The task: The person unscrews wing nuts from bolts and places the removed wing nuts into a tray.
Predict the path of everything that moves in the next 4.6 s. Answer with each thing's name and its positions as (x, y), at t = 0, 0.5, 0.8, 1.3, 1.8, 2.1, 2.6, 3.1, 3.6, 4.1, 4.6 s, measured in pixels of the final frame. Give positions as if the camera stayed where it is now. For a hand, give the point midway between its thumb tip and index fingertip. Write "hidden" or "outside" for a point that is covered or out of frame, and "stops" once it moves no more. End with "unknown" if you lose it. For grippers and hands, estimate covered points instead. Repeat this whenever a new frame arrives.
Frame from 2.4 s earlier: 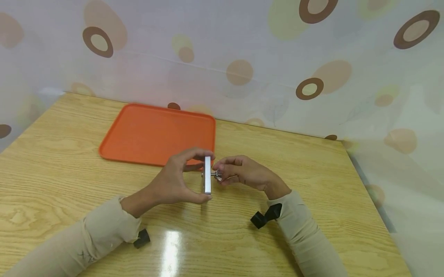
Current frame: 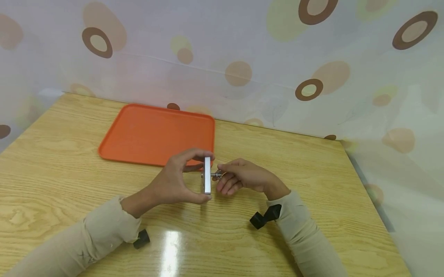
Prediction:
right hand: (222, 173) (222, 172) (222, 175) (224, 171) (224, 173) (223, 173) (222, 171) (225, 169) (225, 170) (224, 172) (224, 164)

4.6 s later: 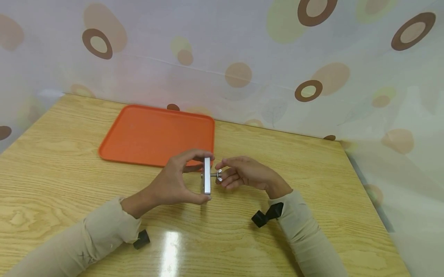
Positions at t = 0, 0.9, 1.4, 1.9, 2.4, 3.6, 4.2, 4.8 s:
right hand: (224, 165) (226, 170) (223, 174) (224, 169) (223, 172) (225, 170) (226, 174) (225, 169)

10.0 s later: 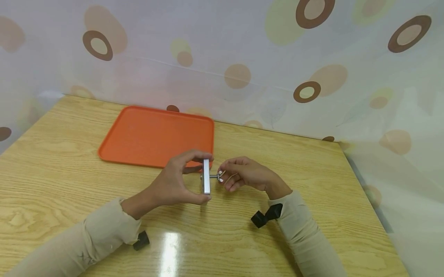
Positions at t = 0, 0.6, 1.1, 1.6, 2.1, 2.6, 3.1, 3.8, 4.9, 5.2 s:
left hand: (218, 176) (218, 176) (216, 174) (216, 173) (214, 169) stops
right hand: (226, 169) (226, 171) (223, 173) (226, 165) (226, 170) (229, 164) (229, 168) (229, 162) (229, 169) (231, 161)

